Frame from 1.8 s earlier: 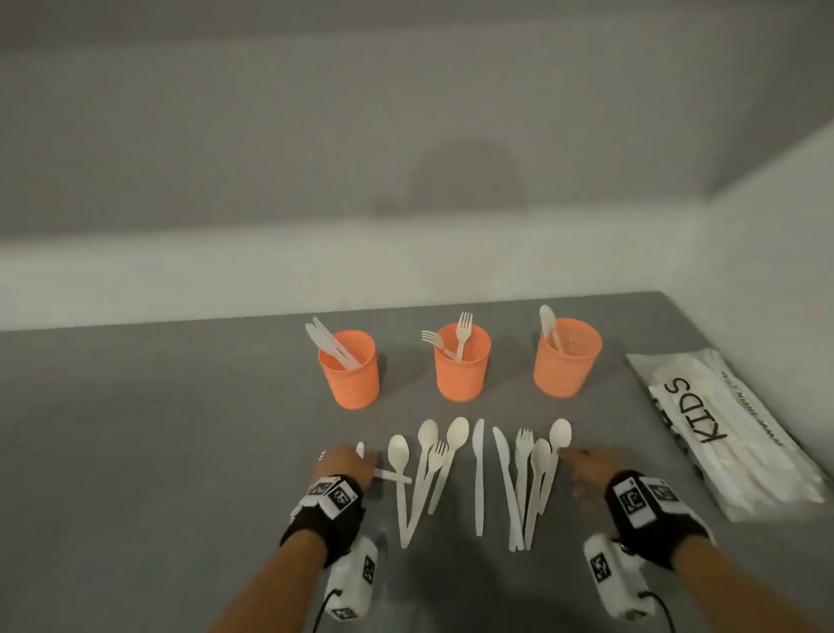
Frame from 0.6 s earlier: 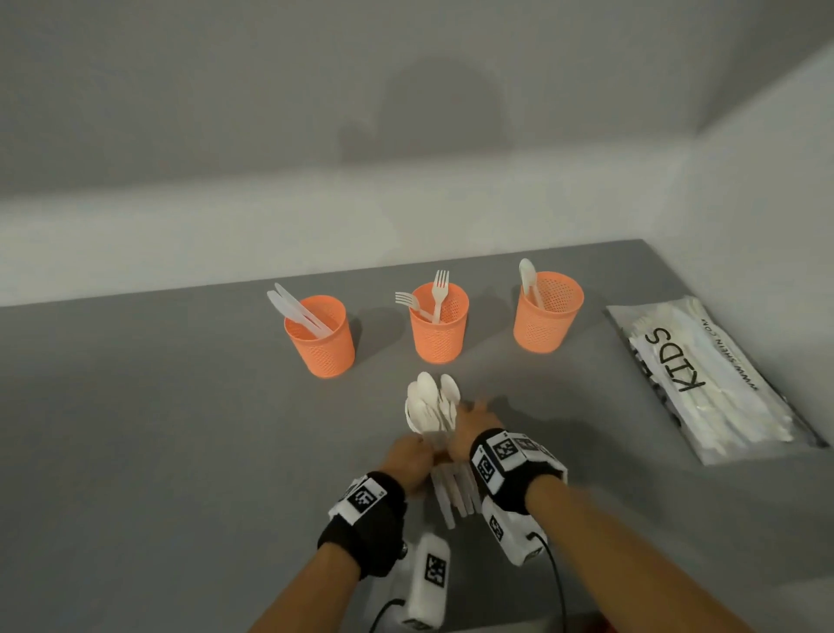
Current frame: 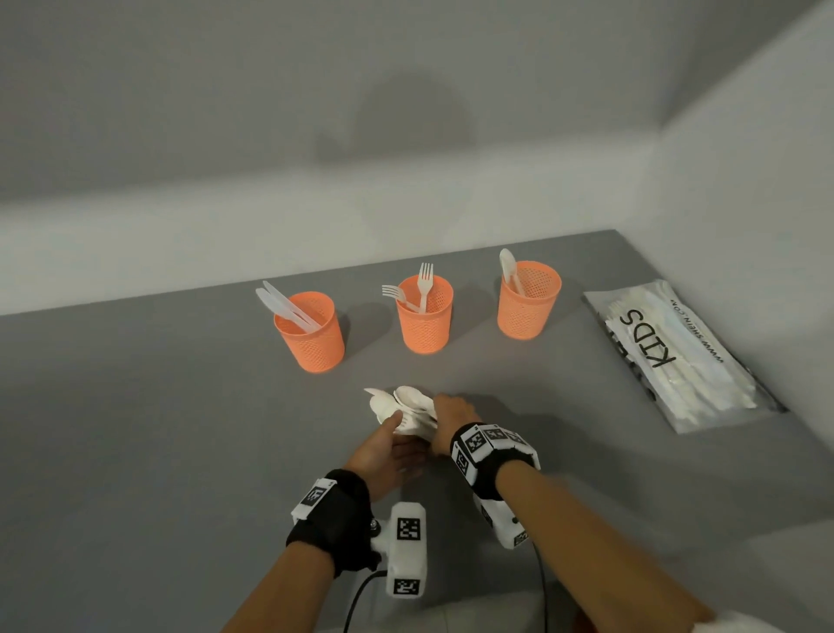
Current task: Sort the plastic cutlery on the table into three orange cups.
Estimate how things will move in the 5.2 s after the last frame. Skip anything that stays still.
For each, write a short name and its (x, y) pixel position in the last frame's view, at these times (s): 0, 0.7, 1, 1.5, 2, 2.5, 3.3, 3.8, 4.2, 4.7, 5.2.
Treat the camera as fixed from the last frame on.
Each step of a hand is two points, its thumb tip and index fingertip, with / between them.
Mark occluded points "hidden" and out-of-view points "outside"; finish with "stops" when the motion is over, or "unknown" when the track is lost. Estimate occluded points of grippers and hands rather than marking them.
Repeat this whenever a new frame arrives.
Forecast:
bunch of white plastic cutlery: (407, 412) (409, 401) (435, 320) (434, 304) (452, 287) (454, 301) (441, 312) (462, 307) (454, 302) (446, 307) (444, 299)
left hand: (404, 411)/(428, 439) (379, 412)/(403, 423) (401, 400)/(435, 418) (440, 357)/(463, 355) (433, 308)/(470, 331) (481, 350)/(483, 351) (411, 279)/(411, 286) (406, 274)/(401, 263) (415, 276)/(407, 277) (402, 283)/(408, 290) (382, 292)/(398, 299)
right hand: (440, 440)/(440, 412) (420, 430)/(422, 392) (413, 347)/(419, 326) (410, 323)/(430, 292) (421, 308)/(423, 303) (429, 326)/(419, 321) (425, 344)/(410, 340) (453, 334)/(424, 319) (433, 333)/(446, 333) (421, 322)/(423, 328) (412, 308)/(402, 317)

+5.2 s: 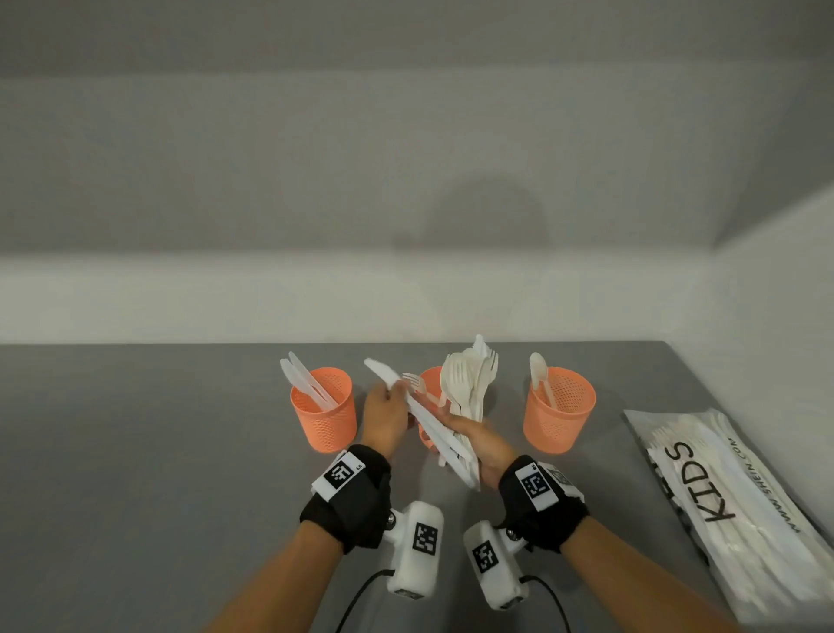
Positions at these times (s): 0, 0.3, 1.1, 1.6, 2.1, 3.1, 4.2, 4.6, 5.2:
bunch of white plastic cutlery: (465, 398) (464, 397) (446, 416) (436, 410) (440, 397) (450, 392) (471, 385) (441, 372) (475, 386)
white plastic knives: (414, 407) (378, 393) (394, 350) (390, 339) (280, 292) (311, 382) stops
left hand: (400, 383)/(416, 392) (399, 362)/(397, 367) (426, 331)/(414, 347) (407, 312)/(413, 331) (295, 254)/(290, 288) (459, 379)/(440, 365) (455, 361)/(431, 353) (464, 370)/(456, 369) (465, 370)/(453, 373)
right hand: (428, 405)/(419, 411) (438, 414)/(443, 418) (424, 437)/(430, 433) (413, 429)/(420, 425) (416, 416)/(422, 418) (424, 406)/(442, 416) (441, 398)/(446, 401) (435, 416)/(442, 383) (447, 403)/(447, 407)

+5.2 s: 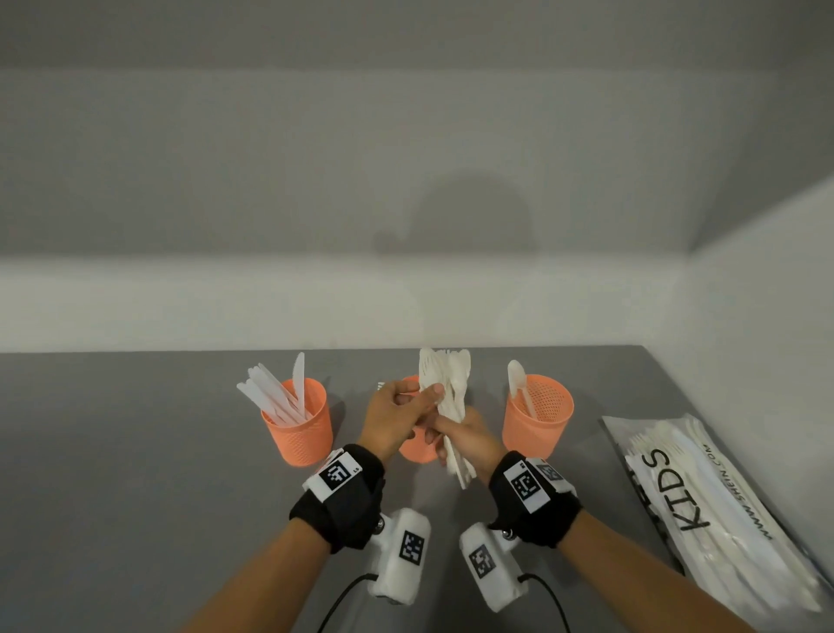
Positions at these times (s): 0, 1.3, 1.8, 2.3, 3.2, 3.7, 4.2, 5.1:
bunch of white plastic cutlery: (450, 398) (444, 413) (458, 412) (438, 411) (486, 403) (484, 407) (485, 412) (574, 345)
white plastic forks: hidden (399, 407) (388, 412) (398, 436) (398, 409) (427, 369) (426, 365) (394, 335)
left hand: (439, 382)/(426, 384) (418, 397)/(429, 405) (389, 389)/(395, 387) (407, 360)/(448, 411) (401, 376)/(415, 385) (466, 366)/(459, 363) (450, 350)/(445, 362) (394, 293)/(405, 328)
right hand: (420, 416)/(420, 420) (426, 401)/(410, 422) (431, 413)/(429, 422) (418, 436)/(417, 440) (478, 373)/(469, 403) (458, 406)/(478, 427) (460, 425)/(457, 419) (549, 326)/(552, 350)

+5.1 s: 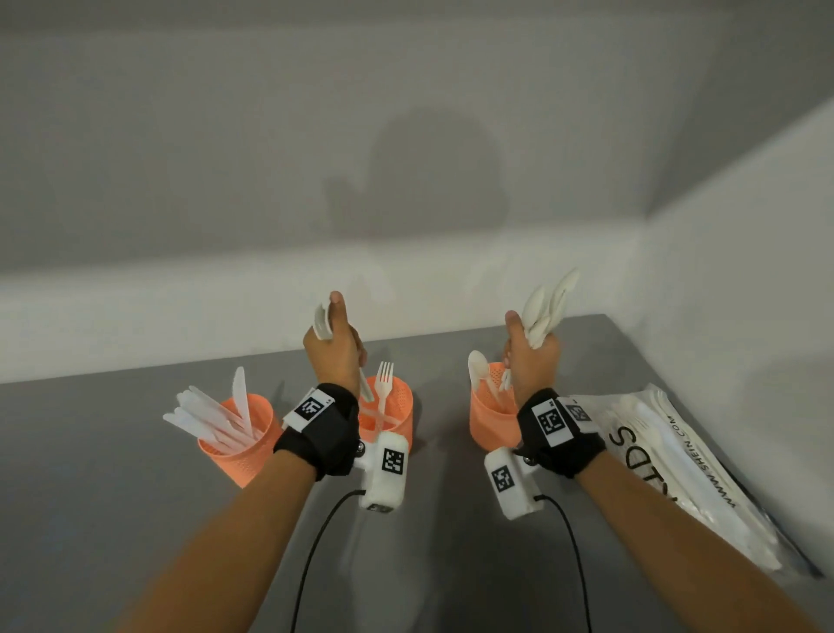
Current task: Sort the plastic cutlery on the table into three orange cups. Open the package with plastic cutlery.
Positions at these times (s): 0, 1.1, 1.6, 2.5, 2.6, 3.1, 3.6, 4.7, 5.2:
bunch of white plastic cutlery: (537, 326) (493, 378) stops
white plastic forks: (339, 342) (390, 372) (384, 392) (377, 392) stops
left hand: (335, 294)/(351, 333) (399, 373)/(384, 353) (387, 409)/(388, 384) unknown
right hand: (508, 313)/(513, 340) (490, 349)/(476, 343) (485, 361)/(468, 344) unknown

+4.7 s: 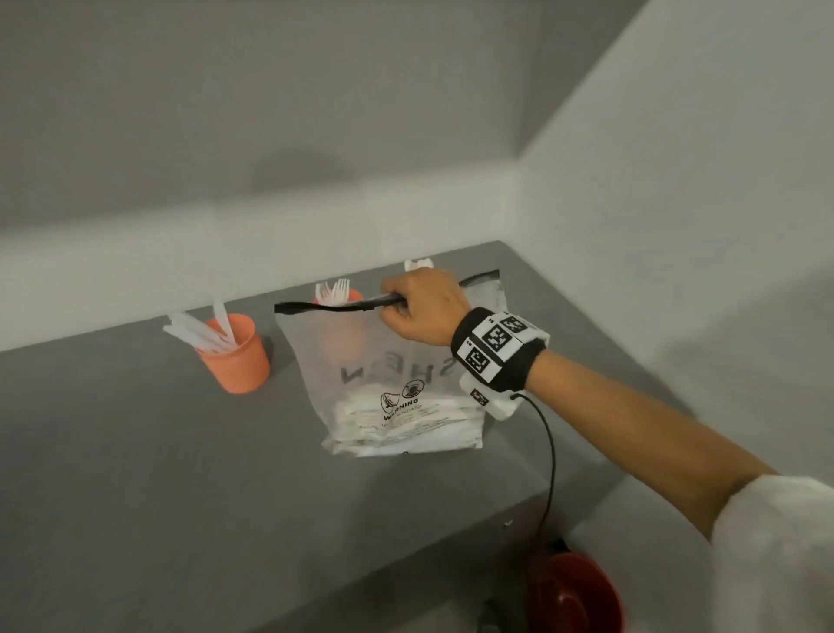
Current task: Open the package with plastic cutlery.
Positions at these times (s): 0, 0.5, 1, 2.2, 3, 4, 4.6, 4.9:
clear zip bag of cutlery: hidden hidden (374, 382) (382, 378) (393, 395) (393, 406) (397, 421) (393, 422)

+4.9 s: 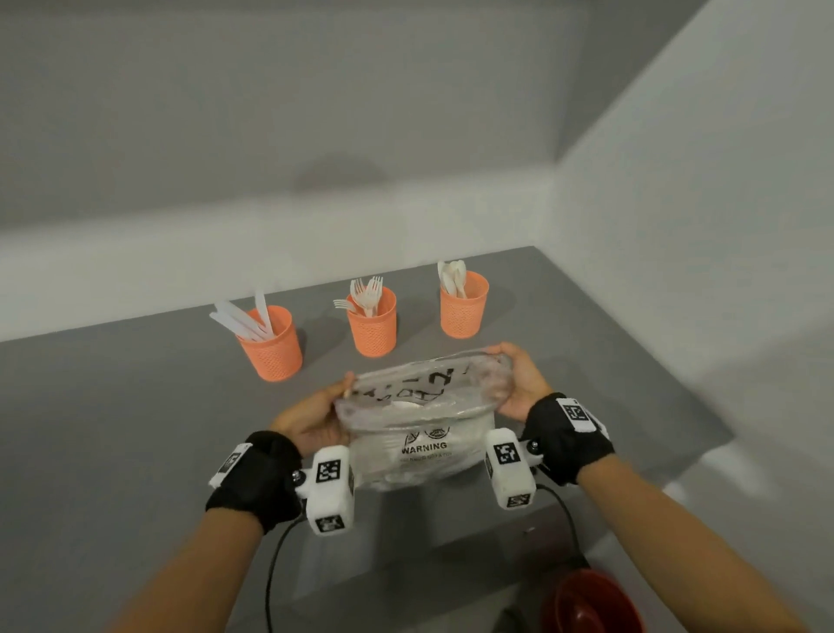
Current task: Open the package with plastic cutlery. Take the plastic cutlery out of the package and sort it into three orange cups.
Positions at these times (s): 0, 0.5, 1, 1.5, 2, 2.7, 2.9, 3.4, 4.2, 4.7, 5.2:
clear zip bag of cutlery: (422, 418) (424, 424) (414, 427) (413, 428) (412, 401) (403, 399) (405, 396) (408, 392) (414, 414) (412, 411) (421, 400)
left hand: (354, 377)/(373, 396) (367, 382)/(381, 405) (351, 389)/(368, 406) (360, 396)/(352, 413) (345, 355)/(356, 376) (364, 381)/(339, 397) (350, 405)/(352, 408) (326, 404)/(329, 402) (353, 375)/(355, 390) (371, 394)/(366, 384) (361, 406)/(371, 374)
right hand: (471, 350)/(473, 357) (490, 372)/(482, 378) (454, 380)/(453, 396) (464, 376)/(471, 404) (466, 348)/(457, 374) (458, 408)/(456, 404) (455, 387)/(450, 386) (485, 375)/(476, 371) (456, 369)/(453, 402) (445, 392)/(449, 385) (482, 404)/(462, 359)

